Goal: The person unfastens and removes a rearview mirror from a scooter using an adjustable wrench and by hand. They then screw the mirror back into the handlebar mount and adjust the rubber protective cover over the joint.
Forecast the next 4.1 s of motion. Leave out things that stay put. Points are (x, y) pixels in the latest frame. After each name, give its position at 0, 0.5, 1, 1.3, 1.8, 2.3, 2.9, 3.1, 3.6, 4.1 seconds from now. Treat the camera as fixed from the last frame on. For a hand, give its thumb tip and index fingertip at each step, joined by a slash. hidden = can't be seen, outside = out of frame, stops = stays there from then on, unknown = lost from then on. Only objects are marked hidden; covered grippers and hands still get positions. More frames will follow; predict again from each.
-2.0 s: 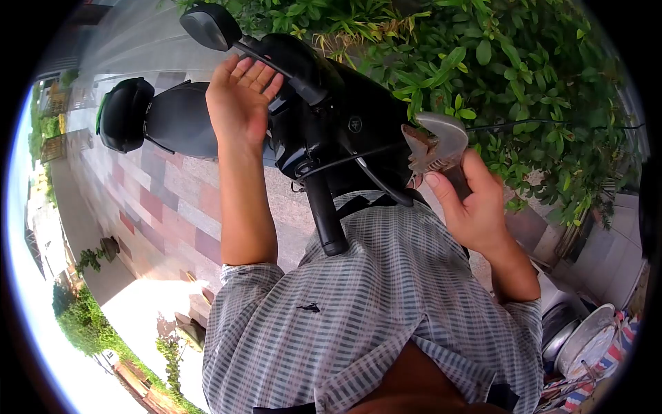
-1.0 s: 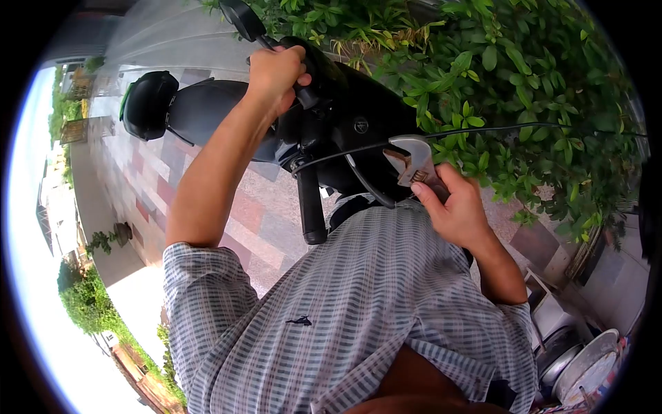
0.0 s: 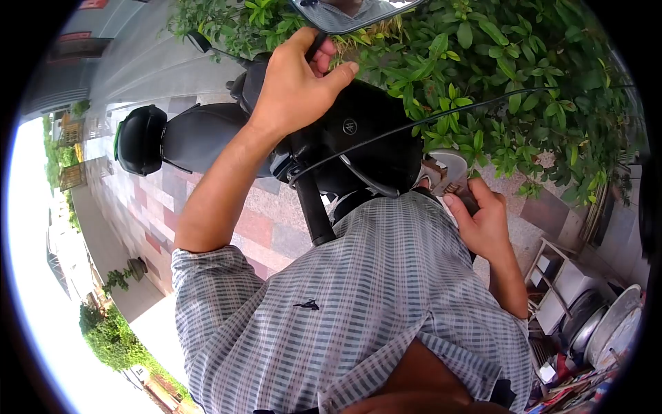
silver adjustable wrench: (462, 197) (466, 207) (470, 212) (404, 215) (323, 174) (328, 171) (352, 175) stops
black rearview mirror with stem: (352, 12) (181, 156) (168, 122) (166, 132) (176, 134) (173, 154) (168, 146) (166, 148) (168, 150) (174, 159)
left hand: (353, 65)/(327, 62) (266, 86)/(264, 118) (219, 89)/(240, 100) (227, 90)/(252, 98) (246, 93)/(269, 97) (252, 102)/(264, 100) (246, 100)/(264, 100) (246, 102)/(258, 99) (251, 102)/(262, 99) (257, 106)/(267, 101)
right hand: (448, 197)/(461, 192) (454, 203)/(466, 203) (450, 217)/(464, 209) (390, 235)/(399, 210) (323, 187)/(327, 167) (317, 160)/(332, 147) (319, 117)/(331, 114) (320, 117)/(330, 117) (324, 117)/(335, 114) (317, 120)/(332, 114)

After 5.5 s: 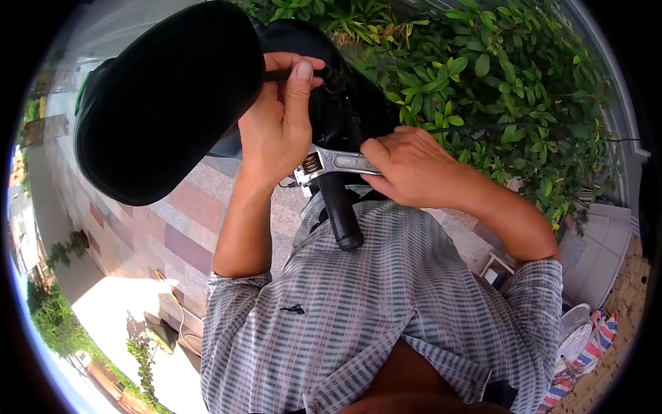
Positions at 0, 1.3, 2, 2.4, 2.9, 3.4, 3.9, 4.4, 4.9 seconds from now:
silver adjustable wrench: (358, 162) (419, 124) (440, 130) (436, 105) (381, 103) (363, 99) (364, 93) (361, 83) (364, 71)
black rearview mirror with stem: (171, 103) (192, 104) (188, 103) (181, 102) (125, 145) (107, 152) (108, 147) (110, 146) (137, 112)
left hand: (303, 64)/(307, 65) (336, 66)/(330, 64) (326, 66)/(318, 62) (323, 62)/(320, 61) (254, 77)/(257, 74) (228, 82)/(233, 78) (228, 80)/(236, 75) (234, 77)/(240, 69) (266, 59)/(270, 58)
right hand: (370, 180)/(376, 156) (428, 146)/(453, 149) (453, 155)/(464, 148) (462, 122)/(434, 91) (418, 106)/(371, 86) (411, 124)/(359, 79) (401, 86)/(354, 65) (391, 73)/(380, 66) (393, 66)/(383, 60)

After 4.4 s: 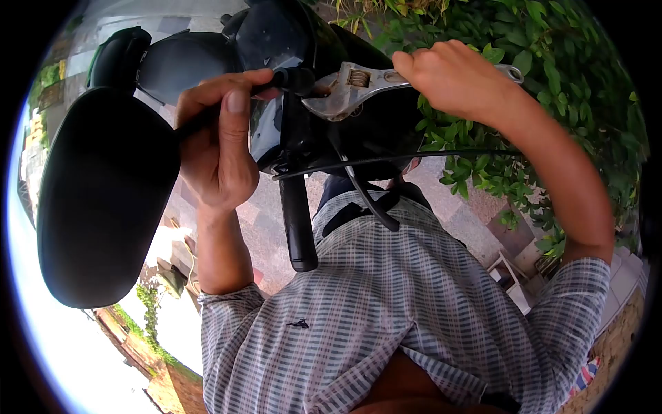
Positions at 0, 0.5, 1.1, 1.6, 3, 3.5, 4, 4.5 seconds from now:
silver adjustable wrench: (393, 79) (399, 62) (503, 140) (497, 182) (399, 210) (371, 191) (364, 189) (358, 176)
black rearview mirror with stem: (109, 197) (131, 141) (164, 138) (165, 172) (495, 84) (510, 71) (481, 35) (484, 40)
left hand: (234, 94)/(241, 82) (274, 65)/(282, 60) (297, 94)/(334, 49) (332, 121)/(339, 97) (424, 79)/(415, 89) (454, 64)/(421, 78) (451, 51)/(416, 65) (452, 82)/(440, 67)
right hand: (428, 74)/(417, 64) (433, 63)/(422, 54) (518, 151)/(522, 143) (507, 196)/(512, 186) (410, 229)/(421, 211) (404, 214)/(394, 187) (394, 211)/(387, 181) (379, 187)/(385, 172)

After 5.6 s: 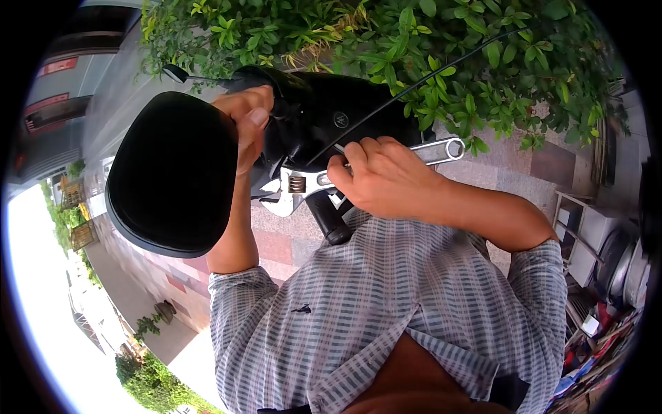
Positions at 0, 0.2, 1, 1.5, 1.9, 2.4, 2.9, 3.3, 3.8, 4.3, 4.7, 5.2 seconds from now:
silver adjustable wrench: (331, 178) (382, 143) (361, 87) (355, 101) (382, 124) (409, 134) (398, 154) (398, 184) (396, 191) (411, 195) stops
black rearview mirror with stem: (173, 174) (172, 172) (181, 185) (173, 183) (173, 200) (149, 139) (144, 138) (174, 78) (292, 15) (288, 14) (176, 149) (282, 16)
left hand: (263, 115)/(241, 132) (262, 109)/(242, 128) (271, 116)/(245, 130) (262, 117)/(244, 126) (200, 100)/(241, 126) (170, 112)/(204, 131) (199, 90)/(207, 107) (231, 74)/(222, 87) (307, 62)/(271, 55) (324, 38)/(287, 61) (276, 106)/(246, 120) (310, 12)/(297, 37)
right hand: (351, 178)/(354, 164) (393, 153)/(410, 149) (358, 94)/(377, 99) (334, 105)/(362, 113) (356, 122)/(388, 135) (406, 140)/(418, 152) (403, 175)/(397, 151) (414, 203)/(399, 180) (412, 210)/(402, 186) (427, 215)/(416, 193) (429, 216)/(421, 194) (423, 219)/(416, 194)

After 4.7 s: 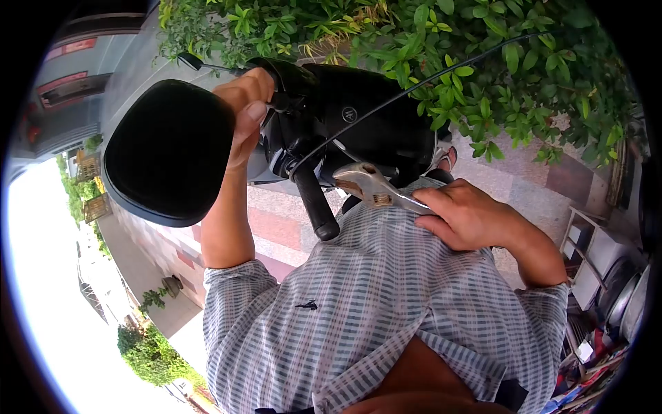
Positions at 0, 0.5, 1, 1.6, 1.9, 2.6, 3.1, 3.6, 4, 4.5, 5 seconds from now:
silver adjustable wrench: (412, 204) (408, 205) (412, 205) (345, 180) (326, 166) (285, 153) (237, 199) (235, 162) (229, 149) (219, 135) (215, 151)
black rearview mirror with stem: (169, 152) (280, 14) outside (265, 14) (274, 35) outside outside outside outside outside outside
left hand: (263, 110)/(238, 122) (308, 9)/(296, 35) (301, 10)/(273, 27) (288, 13)/(276, 27) (276, 23)/(284, 37) (207, 169)/(229, 155) (213, 190)/(215, 185) (235, 162)/(231, 161) (230, 149)/(224, 147) (219, 127)/(218, 130) (249, 16)/(280, 13)
right hand: (422, 226)/(416, 202) (415, 228)/(410, 202) (417, 226)/(414, 201) (378, 193)/(346, 173) (337, 166)/(324, 156) (280, 176)/(274, 154) (203, 274)/(186, 261) (176, 250)/(167, 239) (267, 179)/(260, 173) (281, 110)/(289, 81) (270, 99)/(294, 80)

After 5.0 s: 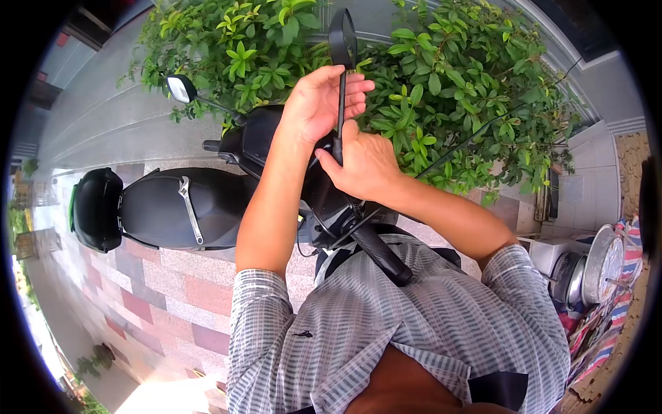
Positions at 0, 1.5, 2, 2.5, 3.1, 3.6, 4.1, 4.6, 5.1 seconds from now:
black rearview mirror with stem: (342, 39) (437, 83) (415, 68) (413, 63) (332, 65) (235, 87) (198, 175) (204, 188) (216, 199)
left hand: (342, 65)/(363, 75) (393, 112)/(382, 117) (396, 95)/(378, 101) (396, 94)/(373, 102) (340, 73)/(344, 92) (273, 98)/(287, 97) (269, 163)/(283, 148) (288, 167)/(285, 141) (297, 172)/(291, 141)
right hand: (324, 154)/(351, 141) (357, 183)/(356, 148) (350, 132)/(341, 141) (341, 116)/(348, 116) (323, 132)/(314, 121) (304, 151)/(300, 135) (284, 172)/(291, 164) (300, 179)/(286, 162) (288, 182)/(287, 175)

